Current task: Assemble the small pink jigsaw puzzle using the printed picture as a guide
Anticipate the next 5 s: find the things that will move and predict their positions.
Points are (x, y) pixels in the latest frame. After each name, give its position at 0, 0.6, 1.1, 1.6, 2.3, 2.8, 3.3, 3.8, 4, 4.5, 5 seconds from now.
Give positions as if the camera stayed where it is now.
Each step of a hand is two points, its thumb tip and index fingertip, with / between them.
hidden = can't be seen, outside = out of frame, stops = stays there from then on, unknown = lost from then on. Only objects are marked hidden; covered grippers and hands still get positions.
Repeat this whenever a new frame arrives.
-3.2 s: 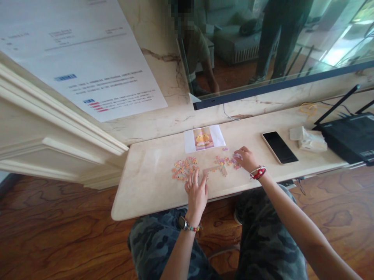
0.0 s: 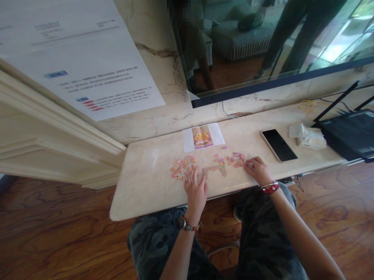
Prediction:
left hand: (204, 184)/(206, 175) (203, 185)/(206, 175) (203, 186)/(205, 177) (203, 185)/(205, 176) (205, 176)/(208, 167) (208, 184)/(210, 175) (207, 184)/(208, 176) (205, 186)/(207, 177) stops
right hand: (246, 166)/(245, 163) (230, 165)/(231, 164) (233, 164)/(231, 163) (241, 163)/(241, 162) (237, 155)/(237, 156) (241, 170)/(240, 169) (244, 166)/(243, 166) (244, 168)/(242, 166) (243, 169)/(242, 167) (242, 172)/(240, 171) (251, 167)/(249, 163)

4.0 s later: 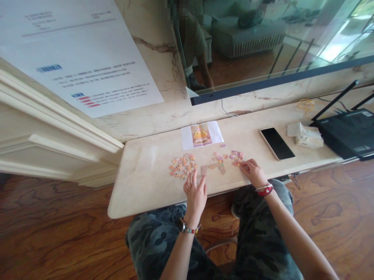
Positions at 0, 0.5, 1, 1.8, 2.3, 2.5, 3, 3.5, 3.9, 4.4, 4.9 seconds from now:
small pale pink puzzle piece: hidden hidden hidden hidden (215, 157) (215, 157) (226, 165) (223, 174) stops
left hand: (204, 186)/(206, 177) (204, 185)/(205, 178) (203, 185)/(204, 177) (203, 183)/(203, 176) (202, 182)/(204, 172) (202, 182)/(204, 172) (204, 184)/(206, 174) (211, 184)/(214, 176) (217, 184)/(220, 177) (219, 185)/(224, 175) (220, 185)/(223, 175)
right hand: (241, 167)/(240, 166) (241, 170)/(238, 169) (249, 165)/(248, 162) (239, 160)/(238, 159) (214, 159)/(215, 159) (215, 160)/(215, 159) (229, 167)/(226, 166) (227, 178)/(225, 174) (227, 177)/(224, 176) (227, 177)/(224, 177) (227, 177)/(223, 172)

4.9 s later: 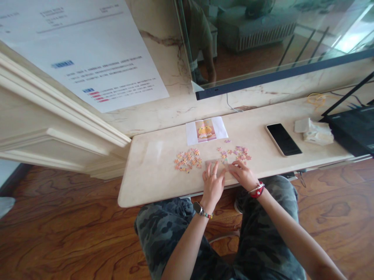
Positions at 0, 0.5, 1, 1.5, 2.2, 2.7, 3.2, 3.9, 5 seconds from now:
left hand: (223, 179)/(227, 170) (212, 174)/(213, 164) (208, 175)/(213, 163) (210, 175)/(213, 163) (208, 179)/(209, 167) (208, 177)/(209, 167) (207, 176)/(211, 164) (210, 173)/(211, 163) (220, 155)/(224, 148)
right hand: (231, 171)/(227, 167) (230, 169)/(225, 163) (235, 165)/(231, 159) (247, 153)/(244, 153) (241, 152)/(241, 152) (241, 151)/(241, 152) (234, 160)/(224, 156) (240, 155)/(232, 149) (238, 156)/(233, 157)

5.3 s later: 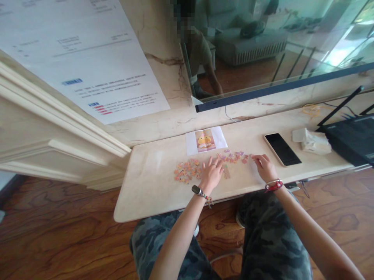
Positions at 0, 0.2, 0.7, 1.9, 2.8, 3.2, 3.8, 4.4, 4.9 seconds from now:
left hand: (223, 169)/(225, 162) (223, 170)/(225, 162) (223, 167)/(223, 157) (213, 188)/(213, 175) (214, 193)/(213, 179) (214, 192)/(213, 179) (214, 189)/(211, 175) stops
right hand: (254, 160)/(250, 158) (249, 159)/(246, 157) (246, 159)/(242, 158) (240, 162)/(236, 160) (242, 151)/(243, 150) (245, 153)/(244, 152) (228, 174)/(225, 167) (228, 175)/(225, 167) (244, 162)/(242, 155)

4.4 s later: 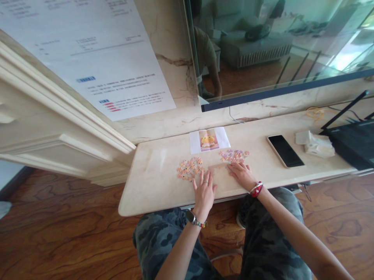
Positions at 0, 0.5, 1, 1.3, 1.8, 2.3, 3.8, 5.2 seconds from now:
small pink puzzle piece: hidden hidden hidden hidden hidden hidden (230, 156) (232, 177)
right hand: (231, 174)/(227, 167) (247, 162)/(244, 155) (246, 162)/(245, 157) (244, 163)/(244, 158) (240, 157)/(240, 157) (236, 157)/(235, 157) (230, 161)/(231, 159) (235, 178)/(234, 180)

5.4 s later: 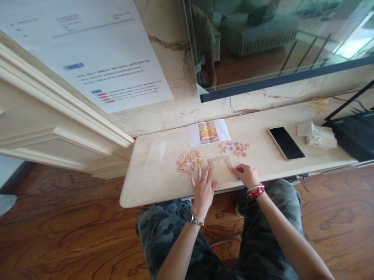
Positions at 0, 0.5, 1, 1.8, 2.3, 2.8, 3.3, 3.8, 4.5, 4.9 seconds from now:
small pink puzzle piece: (231, 170) (230, 169) (232, 170) (234, 171) (229, 172) (222, 171) hidden hidden hidden hidden
small pink puzzle piece: hidden hidden hidden hidden hidden hidden hidden (249, 148) (235, 156) (217, 170)
left hand: (215, 183)/(213, 170) (216, 181)/(213, 168) (215, 182)/(213, 168) (214, 182)/(210, 169) (213, 182)/(211, 170) (206, 181)/(207, 169) (211, 178)/(212, 167) (211, 179)/(211, 168) (210, 180)/(209, 169) (208, 185)/(208, 174)
right hand: (234, 170)/(234, 173) (234, 172)/(231, 171) (234, 173)/(234, 174) (235, 173)/(235, 174) (229, 176)/(227, 173) (223, 172)/(222, 173) (252, 158)/(250, 158) (247, 149)/(248, 150) (237, 159)/(235, 156) (218, 170)/(217, 171)

